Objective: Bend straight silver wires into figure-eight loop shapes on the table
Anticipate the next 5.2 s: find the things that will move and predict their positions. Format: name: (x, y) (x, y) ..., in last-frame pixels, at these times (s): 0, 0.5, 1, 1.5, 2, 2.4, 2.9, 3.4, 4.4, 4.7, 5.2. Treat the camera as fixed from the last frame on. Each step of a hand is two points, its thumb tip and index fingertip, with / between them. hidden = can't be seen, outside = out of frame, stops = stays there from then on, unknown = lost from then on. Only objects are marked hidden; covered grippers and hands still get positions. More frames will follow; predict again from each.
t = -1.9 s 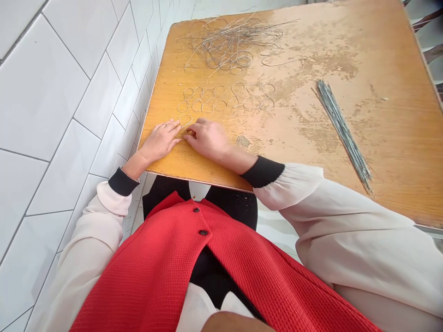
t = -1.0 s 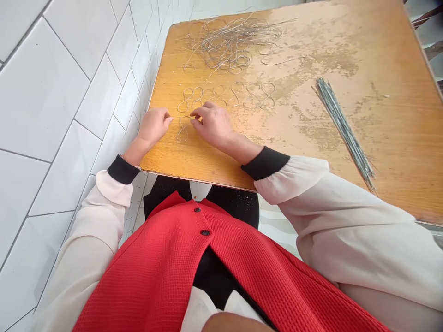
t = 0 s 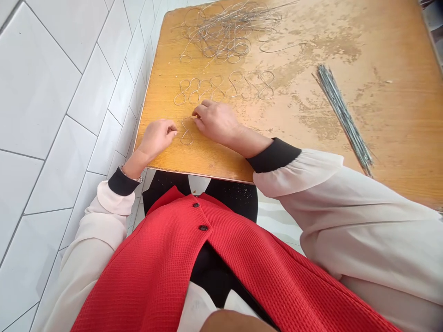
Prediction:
figure-eight silver wire: (187, 132) (187, 130) (188, 130) (192, 151) (201, 155) stops
left hand: (174, 131)/(175, 133) (179, 125)/(177, 133) (176, 123)/(177, 131) (182, 142)/(191, 139) (198, 169)/(202, 153) (198, 173)/(197, 149) (195, 173)/(195, 146) (201, 174)/(203, 149) (205, 170)/(206, 141) (202, 164)/(206, 141) (203, 166)/(205, 141)
right hand: (194, 117)/(191, 118) (188, 141)/(178, 137) (190, 146)/(180, 140) (209, 168)/(192, 162) (211, 176)/(197, 169) (210, 178)/(197, 168) (209, 179)/(197, 168) (202, 180)/(198, 158) (204, 161)/(203, 143) (204, 160)/(201, 147) (204, 161)/(202, 150)

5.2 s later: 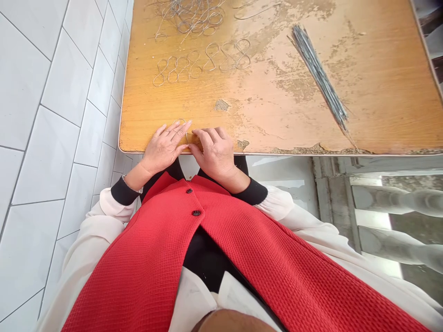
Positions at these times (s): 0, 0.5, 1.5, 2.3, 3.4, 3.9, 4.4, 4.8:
figure-eight silver wire: (188, 137) (188, 137) (177, 126) (175, 123) (176, 123) (167, 102) (167, 107) (160, 107)
left hand: (190, 147)/(190, 124) (185, 146)/(186, 123) (167, 140)/(169, 130) (188, 154)/(180, 127) (174, 139)/(175, 119) (168, 117)/(167, 99) (156, 114)/(157, 98) (161, 127)/(163, 113)
right hand: (190, 143)/(188, 133) (197, 145)/(193, 130) (200, 127)/(186, 112) (192, 115)/(180, 101) (174, 141)/(171, 115) (170, 121)/(168, 98) (179, 132)/(170, 116) (168, 132)/(159, 114)

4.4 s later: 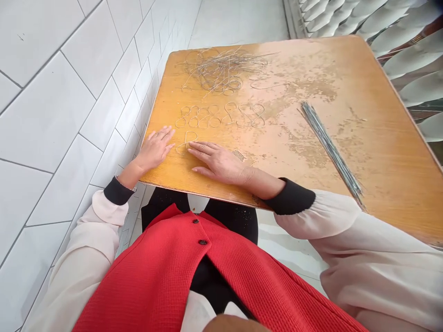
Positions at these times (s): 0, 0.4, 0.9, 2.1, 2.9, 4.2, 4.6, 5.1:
figure-eight silver wire: (185, 143) (178, 141) (179, 135) (180, 136) (181, 133) stops
left hand: (173, 146)/(176, 132) (175, 158)/(179, 145) (158, 140)/(164, 138) (174, 143)/(173, 140) (184, 119)/(184, 129) (179, 119)/(181, 124) stops
right hand: (193, 167)/(186, 150) (182, 165)/(175, 146) (210, 137)/(203, 140) (182, 124)/(185, 127) (182, 118)/(186, 124) stops

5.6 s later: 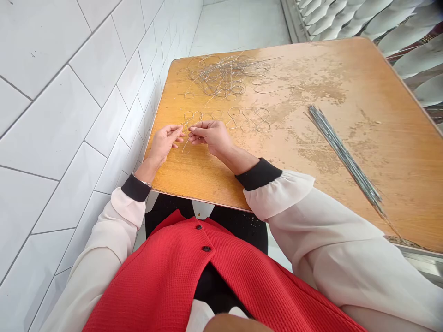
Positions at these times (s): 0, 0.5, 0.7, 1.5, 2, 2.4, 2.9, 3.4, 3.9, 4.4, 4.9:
figure-eight silver wire: (186, 136) (184, 137) (184, 138) (187, 130) (181, 127) (180, 131) (180, 132) (182, 133) (182, 134) (181, 135) (177, 131)
left hand: (182, 127)/(182, 131) (186, 123)/(184, 133) (184, 122)/(183, 131) (184, 137)/(182, 139) (182, 131)/(181, 135) (180, 135)/(179, 138) (180, 136)/(179, 139) (179, 137)/(178, 140) (180, 137)/(180, 139) (177, 135)/(180, 134) (179, 131)/(177, 135)
right hand: (187, 130)/(191, 132) (186, 129)/(189, 133) (183, 126)/(189, 132) (188, 119)/(192, 128) (181, 132)/(187, 136) (178, 133)/(186, 136) (178, 137)/(185, 138) (185, 132)/(187, 136) (183, 139)/(183, 140) (185, 140)/(179, 134) (179, 136)/(182, 139)

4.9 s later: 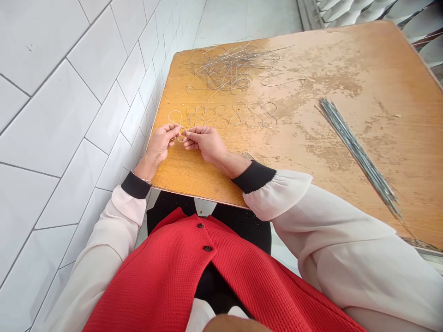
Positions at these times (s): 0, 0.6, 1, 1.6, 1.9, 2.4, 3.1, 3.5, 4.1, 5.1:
figure-eight silver wire: (179, 127) (179, 130) (180, 130) (183, 137) (182, 137) (181, 139) (182, 142) (180, 141) stops
left hand: (181, 127)/(178, 132) (180, 130)/(177, 134) (179, 129)/(177, 133) (180, 139)/(177, 141) (170, 132)/(172, 135) (178, 152)/(182, 140) (184, 165)/(182, 152) (185, 163)/(183, 150) (178, 156)/(178, 143) (182, 162)/(183, 152)
right hand: (181, 132)/(184, 135) (180, 135)/(185, 140) (185, 127)/(184, 135) (190, 138)/(188, 142) (188, 139)/(183, 139) (183, 150)/(178, 140) (192, 150)/(183, 139) (195, 147)/(182, 138) (197, 137)/(188, 136) (233, 85)/(224, 84)

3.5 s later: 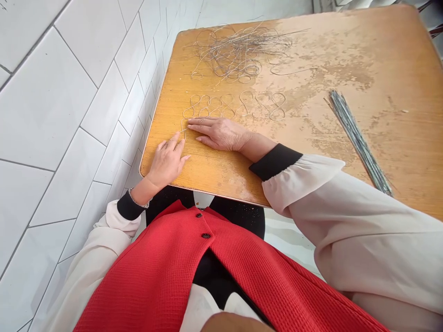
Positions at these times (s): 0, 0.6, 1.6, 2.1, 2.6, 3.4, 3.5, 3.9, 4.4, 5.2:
thin curved silver wire: hidden hidden (229, 69) (240, 38) (230, 83) (242, 101) (238, 102) (217, 119) (211, 141) (223, 144)
left hand: (186, 155)/(184, 141) (179, 147)/(179, 134) (183, 154)/(184, 144) (184, 155)/(185, 145) (201, 111)/(197, 106) (183, 99)/(193, 102) (179, 105)/(190, 104) (184, 115)/(195, 105) (183, 132)/(189, 137) (199, 139)/(197, 148)
right hand: (196, 138)/(183, 129) (199, 128)/(190, 127) (238, 72)/(229, 71) (253, 31)/(246, 38) (231, 73)/(239, 69) (291, 70)/(287, 93) (289, 72)/(282, 95) (233, 107)/(231, 110) (228, 123)/(221, 130) (218, 143)/(216, 149)

